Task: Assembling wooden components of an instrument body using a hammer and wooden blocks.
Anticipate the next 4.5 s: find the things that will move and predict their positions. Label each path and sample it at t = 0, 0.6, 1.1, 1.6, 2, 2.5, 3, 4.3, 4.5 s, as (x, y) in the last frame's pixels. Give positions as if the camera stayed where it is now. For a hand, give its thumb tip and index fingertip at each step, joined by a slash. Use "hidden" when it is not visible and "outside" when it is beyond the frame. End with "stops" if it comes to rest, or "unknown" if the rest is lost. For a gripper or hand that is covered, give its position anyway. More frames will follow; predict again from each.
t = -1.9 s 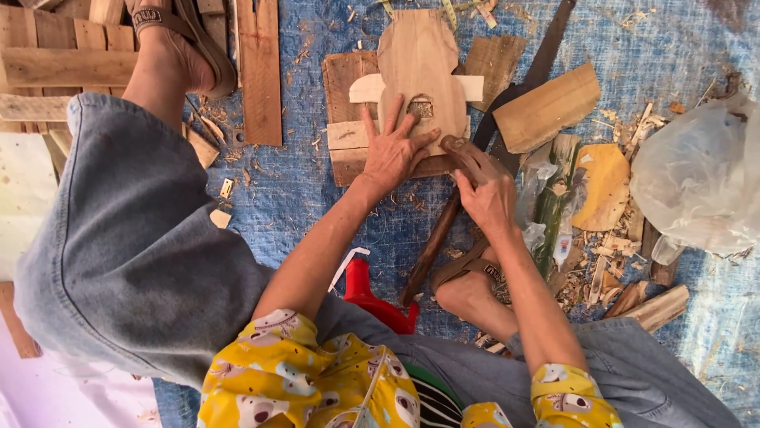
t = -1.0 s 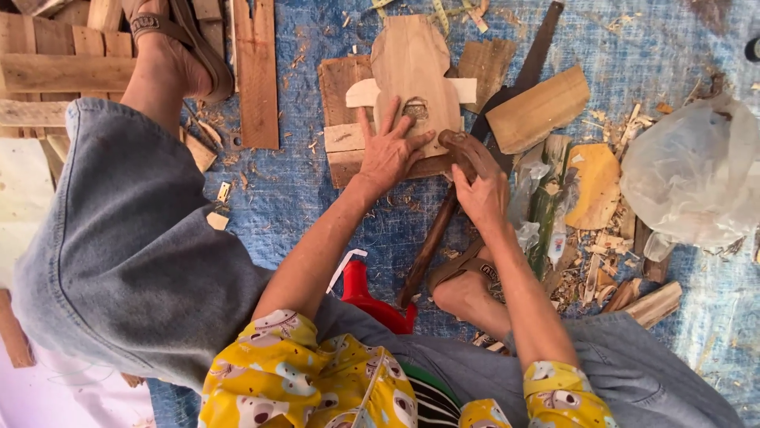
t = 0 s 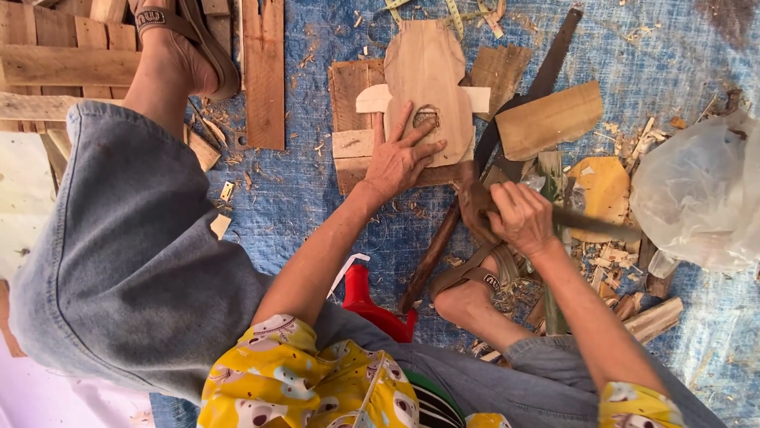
claw hammer with wooden handle: (522, 214) (536, 193) (511, 199) (496, 188) (491, 203) (509, 253) stops
right hand: (492, 203)/(493, 187) (488, 197)/(483, 196) (470, 189)/(470, 179) (481, 186)/(487, 185) (483, 203)/(500, 183) (442, 155)/(445, 152) (444, 151)/(448, 147) (467, 163)/(463, 154) (466, 163)/(465, 151)

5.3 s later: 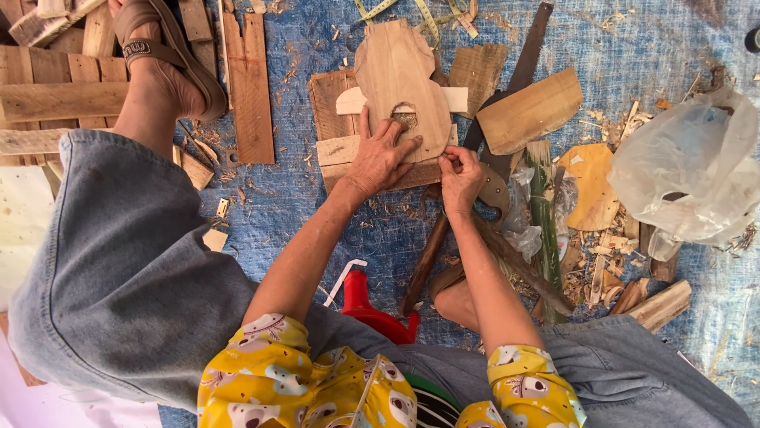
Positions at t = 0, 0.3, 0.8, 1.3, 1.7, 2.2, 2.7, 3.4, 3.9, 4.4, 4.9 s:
claw hammer with wooden handle: (499, 246) (499, 246) (499, 246) (492, 239) (495, 216) (467, 193) (480, 183) (467, 169) (479, 180) (483, 179) (466, 182)
right hand: (438, 159)/(445, 147) (437, 156)/(445, 148) (444, 157)/(445, 149) (454, 217)/(460, 200) (474, 214)/(478, 204) (444, 185)/(445, 167) (457, 180)/(467, 165) (442, 168)/(441, 148) (454, 178)/(469, 157) (458, 176)/(475, 156) (449, 172)/(450, 160)

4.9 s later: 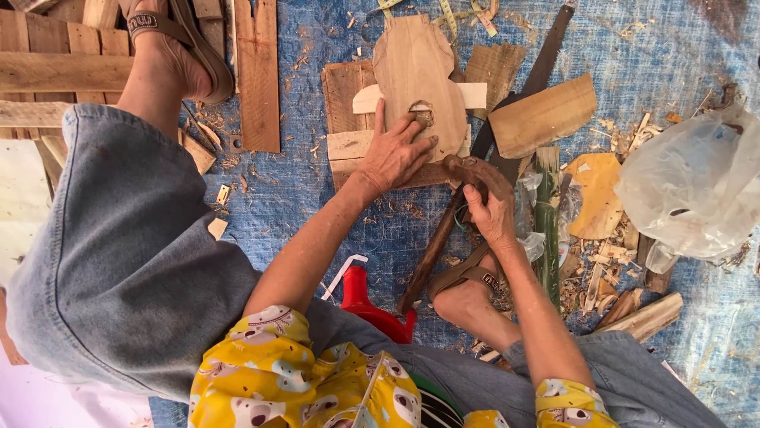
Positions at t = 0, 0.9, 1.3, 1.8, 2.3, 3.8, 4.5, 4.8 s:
claw hammer with wooden handle: (484, 187) (470, 228) (470, 226) (450, 223) (457, 227) (475, 240) (464, 221) (457, 201)
left hand: (430, 155)/(434, 141) (430, 156)/(440, 137) (427, 155)/(437, 135) (426, 154)/(436, 134) (422, 155)/(431, 136) (421, 165)/(421, 124) stops
right hand: (466, 175)/(466, 161) (508, 178)/(481, 185) (508, 172)/(480, 181) (482, 172)/(456, 182) (490, 170)/(464, 181) (501, 193)/(485, 204) (454, 181)/(466, 169) (443, 170)/(454, 162)

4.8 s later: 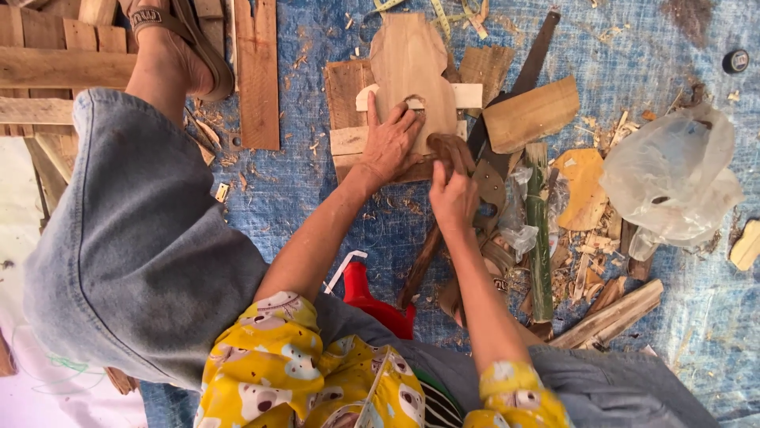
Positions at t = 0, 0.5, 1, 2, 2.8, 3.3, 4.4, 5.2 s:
claw hammer with wooden handle: (454, 190) (470, 201) (461, 215) (439, 249) (439, 249) (439, 249) (439, 249) (478, 237)
wooden instrument body with sound hole: (412, 84) (413, 84) (406, 83) (404, 98) (403, 87) (403, 82) (403, 82) (411, 93)
left hand: (419, 159)/(421, 118) (420, 158)/(422, 119) (420, 156)/(419, 117) (418, 146)/(412, 113) (409, 145)/(415, 124) (409, 144)/(417, 122) (411, 145)/(418, 116) (416, 150)/(413, 130)
right hand: (440, 160)/(451, 152) (458, 169)/(483, 158) (472, 171)/(487, 166) (464, 203)/(472, 204) (477, 201)/(480, 202) (425, 145)/(428, 138) (480, 189)/(486, 189) (496, 196)/(482, 198)

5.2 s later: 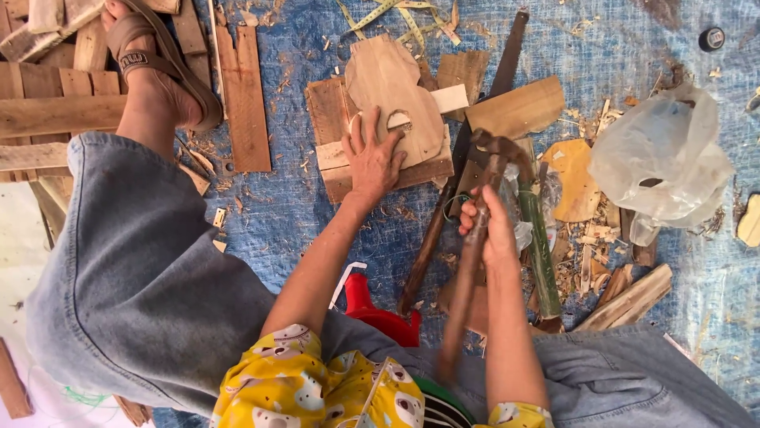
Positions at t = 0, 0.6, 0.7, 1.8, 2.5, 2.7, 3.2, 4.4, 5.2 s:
claw hammer with wooden handle: (477, 232) (430, 238) (425, 243) (466, 220) (467, 192) (477, 181) (481, 170) (464, 184) (498, 166)
wooden instrument body with sound hole: (393, 100) (383, 95) (385, 96) (375, 104) (379, 95) (379, 97) (380, 97) (391, 98) (390, 95)
left hand: (405, 154)/(400, 135) (403, 147)/(394, 131) (403, 147)/(394, 132) (406, 168)/(391, 134) (400, 153)/(395, 125) (400, 154)/(396, 125) (397, 154)/(395, 126) (397, 170)/(401, 127) (404, 167)/(399, 128)
right hand: (488, 189)/(475, 192) (450, 184)/(438, 194) (457, 186)/(444, 194) (458, 187)/(461, 189) (451, 184)/(457, 181) (459, 175)/(466, 166) (464, 164)/(472, 163) (448, 164)/(453, 168) (478, 164)/(489, 159)

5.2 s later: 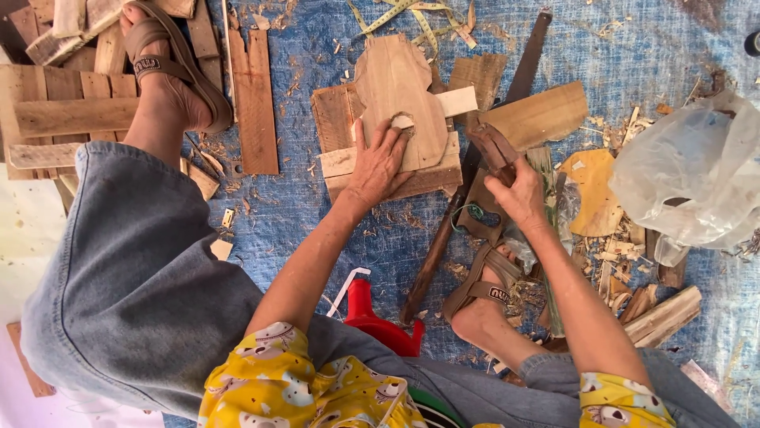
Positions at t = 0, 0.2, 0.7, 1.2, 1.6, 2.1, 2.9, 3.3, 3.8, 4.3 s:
claw hammer with wooden handle: (511, 178) (512, 204) (499, 196) (512, 200) (526, 196) (572, 191) (554, 244) (549, 247) (541, 234) (540, 229)
wooden instrument body with sound hole: (399, 102) (397, 102) (398, 100) (401, 103) (415, 106) (405, 186) (401, 190) (397, 183) (396, 181) (385, 139)
left hand: (410, 176)/(406, 136) (409, 175)/(405, 137) (420, 176)/(411, 131) (412, 137)/(415, 104) (415, 121)/(412, 112) (397, 171)/(407, 177) (404, 205)/(404, 201) (403, 199)/(400, 202) (411, 205)/(399, 203) (395, 211)/(395, 227)
right hand: (488, 177)/(500, 173) (480, 179)/(489, 179) (468, 180)/(476, 178) (492, 169)/(500, 170) (505, 173)/(510, 158) (543, 177)/(542, 170) (505, 226)/(472, 204) (499, 225)/(495, 205) (488, 214)/(489, 197) (503, 218)/(504, 211)

